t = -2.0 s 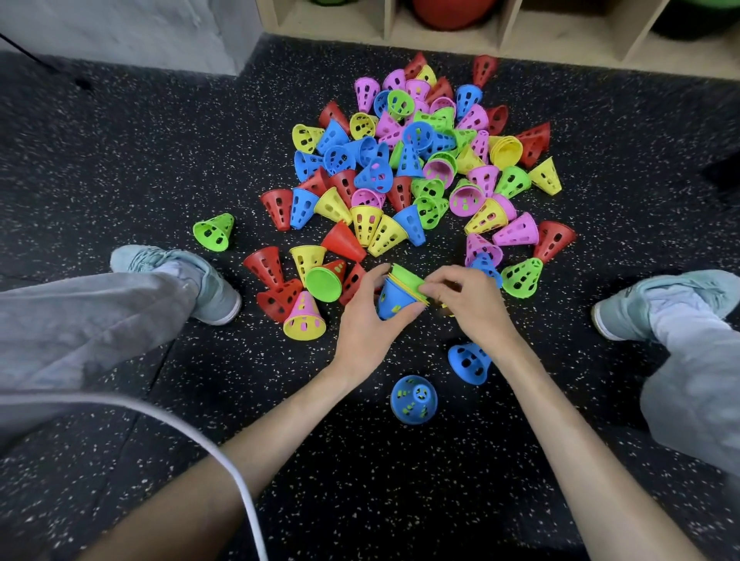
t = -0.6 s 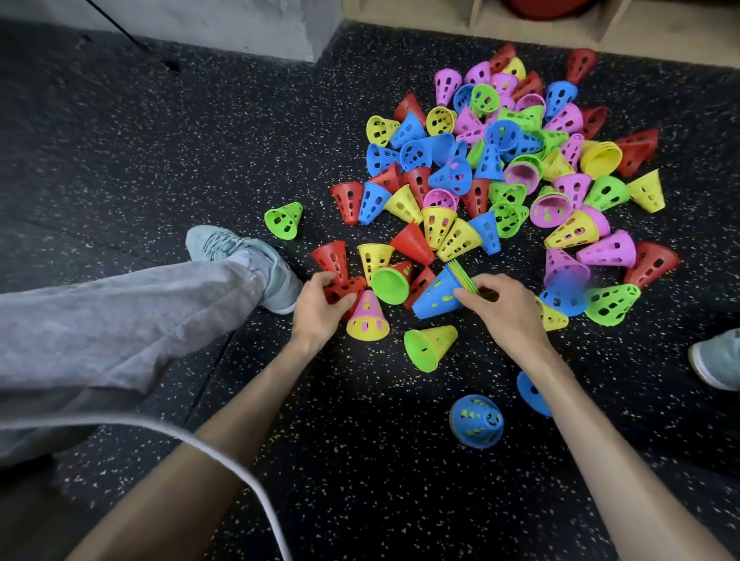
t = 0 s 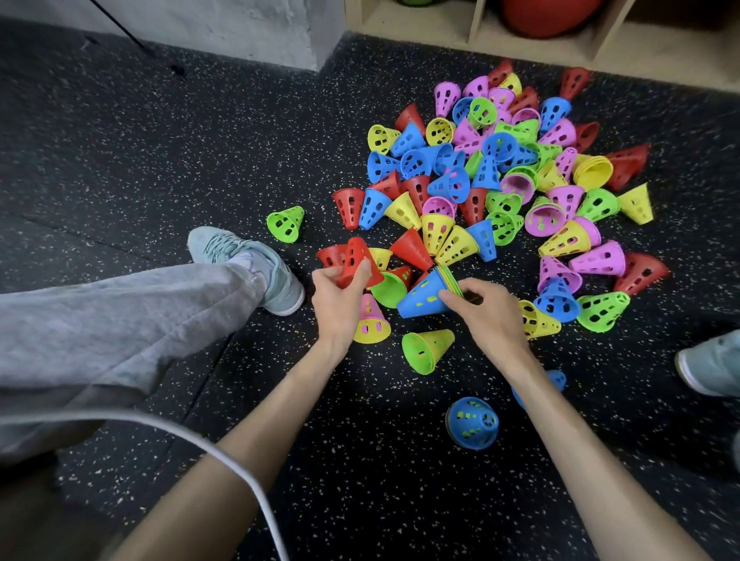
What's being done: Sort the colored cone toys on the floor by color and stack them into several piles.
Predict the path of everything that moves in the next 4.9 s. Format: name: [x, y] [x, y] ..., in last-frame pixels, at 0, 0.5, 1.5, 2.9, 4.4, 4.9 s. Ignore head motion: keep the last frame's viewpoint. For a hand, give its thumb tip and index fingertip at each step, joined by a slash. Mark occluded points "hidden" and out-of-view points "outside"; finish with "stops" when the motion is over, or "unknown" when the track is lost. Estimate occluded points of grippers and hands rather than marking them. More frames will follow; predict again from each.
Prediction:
blue, yellow and green cone stack: [428, 294] [445, 279] [456, 282] [500, 291] [498, 293] [480, 302]
red cone: [358, 263] [398, 261] [439, 292] [482, 296] [500, 303] [481, 307]
left hand: [365, 261]/[344, 271] [420, 264]/[382, 227] [444, 309]/[421, 275] [474, 316]/[468, 269] [508, 323]/[493, 271] [488, 329]/[474, 279]
right hand: [443, 289]/[445, 292] [458, 272]/[468, 302] [457, 293]/[457, 295] [502, 299]/[497, 302] [591, 276]/[590, 254] [587, 272]/[583, 256]

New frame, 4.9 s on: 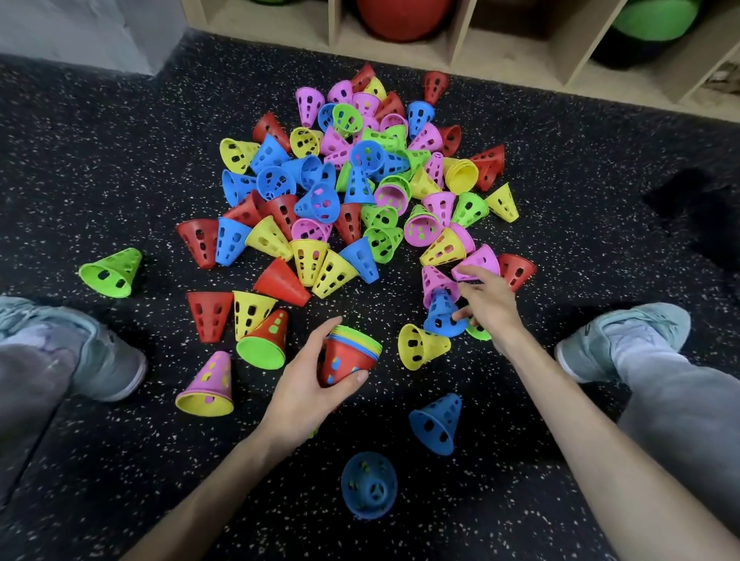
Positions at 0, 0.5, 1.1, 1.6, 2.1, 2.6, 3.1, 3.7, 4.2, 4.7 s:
blue, yellow and green cone stack: [354, 345] [350, 343] [351, 330] [363, 336] [396, 354] [395, 357] [370, 331] [401, 377] [379, 459] [376, 500]
red cone: [343, 362] [341, 361] [343, 349] [352, 354] [388, 374] [387, 377] [363, 357] [371, 390] [342, 436] [361, 467]
pink cone: [437, 283] [428, 278] [360, 306] [373, 323] hidden hidden hidden hidden hidden hidden
pink cone: [478, 261] [478, 261] [478, 261] [478, 261] [476, 267] [468, 270] [385, 287] [422, 357] [394, 457] hidden
left hand: [366, 375]/[343, 318] [362, 375]/[339, 318] [368, 363]/[339, 304] [380, 368]/[356, 308] [410, 390]/[382, 328] [408, 395]/[384, 331] [397, 371]/[356, 305] [398, 420]/[391, 323] [366, 435]/[341, 376] [378, 489]/[367, 426]
right hand: [464, 285]/[459, 266] [442, 287]/[439, 271] [373, 303]/[368, 284] [392, 321]/[378, 315] [489, 269]/[472, 248] [492, 265]/[476, 259] [403, 281]/[393, 261] [430, 388]/[421, 364] [396, 465]/[411, 446] [403, 505]/[406, 495]

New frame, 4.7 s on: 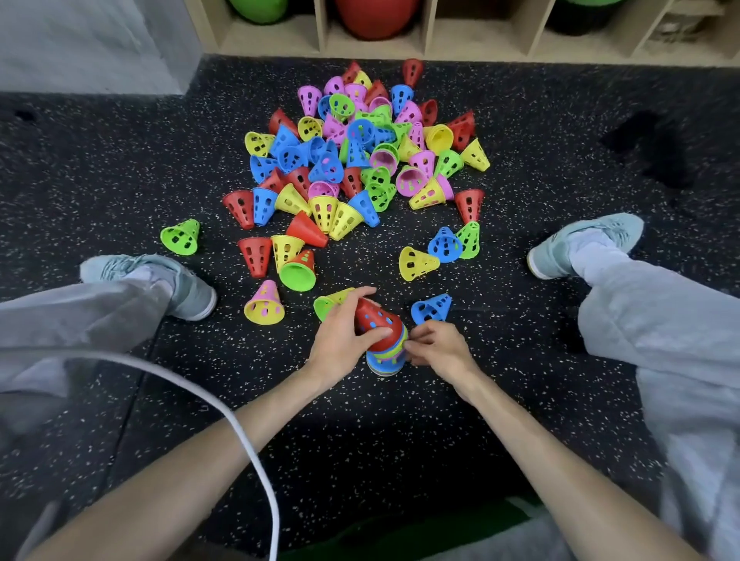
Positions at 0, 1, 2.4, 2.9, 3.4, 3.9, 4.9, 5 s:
red cone: [376, 322] [401, 323] [400, 329] stops
yellow cone with green cone inside: [330, 304] [330, 304] [346, 276] [369, 254] [371, 261] [364, 268] [340, 283] [341, 283]
left hand: [388, 331]/[377, 293] [415, 326]/[403, 298] [363, 292]/[335, 271] [380, 270]/[357, 262] [390, 272]/[358, 242] [383, 275]/[348, 239] [357, 286]/[321, 258] [358, 286]/[322, 258]
right hand: [407, 347]/[410, 343] [430, 323]/[415, 310] [418, 286]/[400, 278] [383, 276]/[381, 247] [397, 276]/[389, 267] [409, 269]/[398, 260] [448, 249]/[433, 232] [449, 253]/[440, 227]

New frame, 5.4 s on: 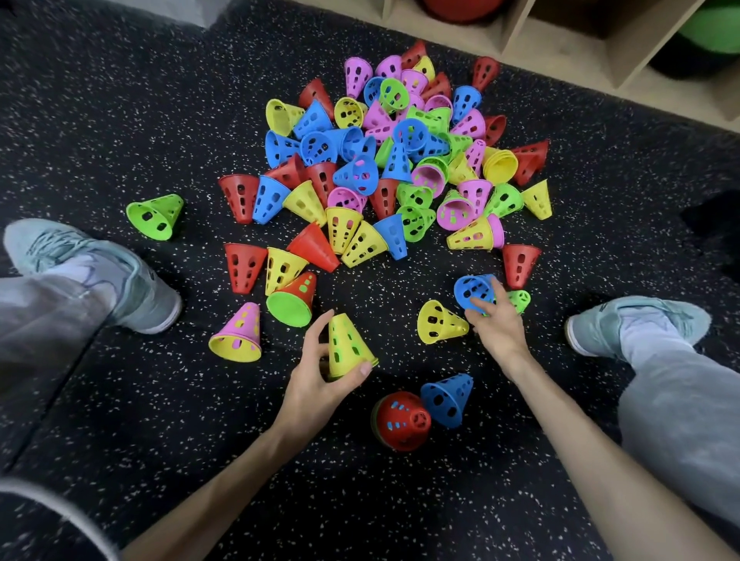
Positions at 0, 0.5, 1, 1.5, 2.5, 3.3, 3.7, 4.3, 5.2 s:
yellow cone with green cone inside: [348, 347] [336, 330] [268, 296] [288, 292] [311, 274] [332, 263] [329, 263] [333, 272] [332, 281]
blue cone: [474, 293] [437, 273] [336, 297] [319, 291] [344, 271] [361, 256] [358, 257] hidden hidden
green cone with pink cone inside: [454, 212] [454, 212] [454, 212] [454, 212] [454, 212] [451, 204] [453, 213] [451, 234] [425, 275]
left hand: [369, 364]/[333, 308] [357, 339]/[309, 299] [297, 296]/[235, 285] [313, 305]/[260, 283] [336, 291]/[282, 261] [357, 277]/[306, 246] [357, 274]/[302, 247] [363, 283]/[305, 255] [356, 294]/[302, 261]
right hand: [469, 310]/[492, 276] [448, 287]/[438, 277] [364, 301]/[366, 267] [328, 302]/[329, 277] [368, 274]/[358, 261] [439, 210]/[458, 187] [454, 214]/[457, 207] [462, 237]/[465, 224] [453, 272]/[461, 248]

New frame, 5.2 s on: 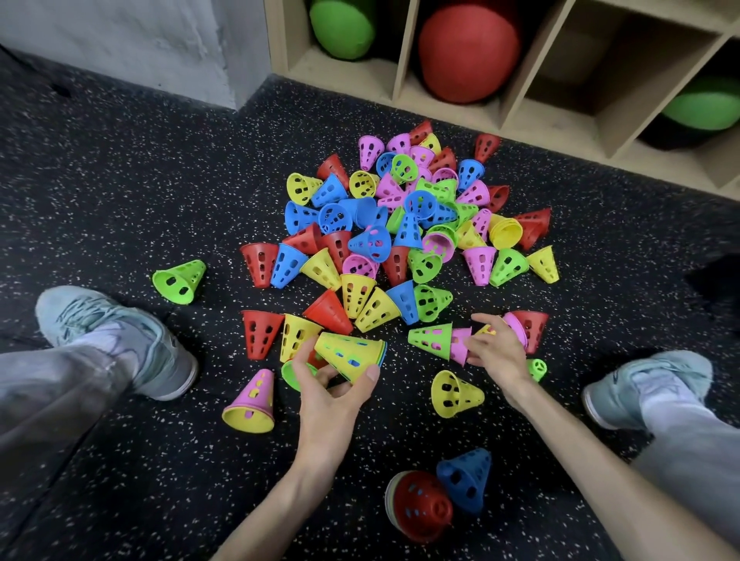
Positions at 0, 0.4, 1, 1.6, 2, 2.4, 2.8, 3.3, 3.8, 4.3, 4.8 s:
yellow cone with green cone inside: [350, 355] [348, 366] [391, 387] [397, 411] [401, 415] [408, 412] [413, 408] [411, 406] [418, 411] [421, 407] [436, 373]
green cone with pink cone inside: [437, 341] [430, 348] [419, 314] [393, 362] [398, 374] [399, 373] [396, 376] [393, 381] [398, 387] [400, 383] [403, 352]
left hand: [374, 370]/[321, 334] [372, 383]/[318, 345] [408, 417]/[374, 347] [411, 425]/[380, 354] [412, 426]/[389, 364] [409, 411]/[387, 368] [412, 409]/[390, 372] [416, 412]/[384, 378] [420, 414]/[394, 384] [416, 410]/[399, 383] [427, 385]/[410, 354]
right hand: [466, 340]/[473, 316] [443, 344]/[454, 321] [442, 338]/[435, 314] [422, 387]/[408, 363] [424, 403]/[416, 380] [421, 400]/[415, 380] [420, 399]/[412, 385] [545, 323]/[537, 312] [542, 337]/[543, 301] [551, 327]/[550, 327] [554, 328]/[556, 330]

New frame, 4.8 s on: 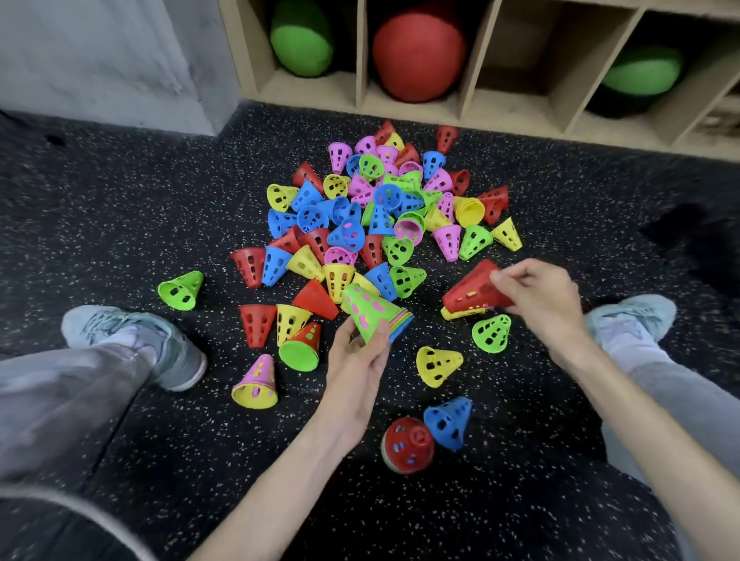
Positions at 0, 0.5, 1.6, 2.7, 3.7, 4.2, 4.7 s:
yellow cone with green cone inside: [399, 323] [437, 331] hidden hidden hidden hidden hidden
green cone with pink cone inside: [371, 311] [400, 315] [420, 388] [411, 442] stops
red cone: [476, 289] [452, 353] hidden hidden hidden hidden hidden
yellow cone with pink cone inside: [461, 311] [461, 311] [461, 311] [461, 311] [463, 300] [458, 292] [454, 326]
left hand: [390, 331]/[378, 313] [433, 344]/[399, 310] [432, 437]/[411, 367] [408, 442]/[391, 385] [361, 388]/[354, 363] [371, 381]/[361, 358] [471, 354]/[455, 294]
right hand: [492, 274]/[493, 276] [464, 343]/[459, 352] [432, 440]/[437, 383] [476, 403]/[465, 387] [477, 296]/[466, 285] [473, 290]/[468, 269] [469, 329]/[466, 295]

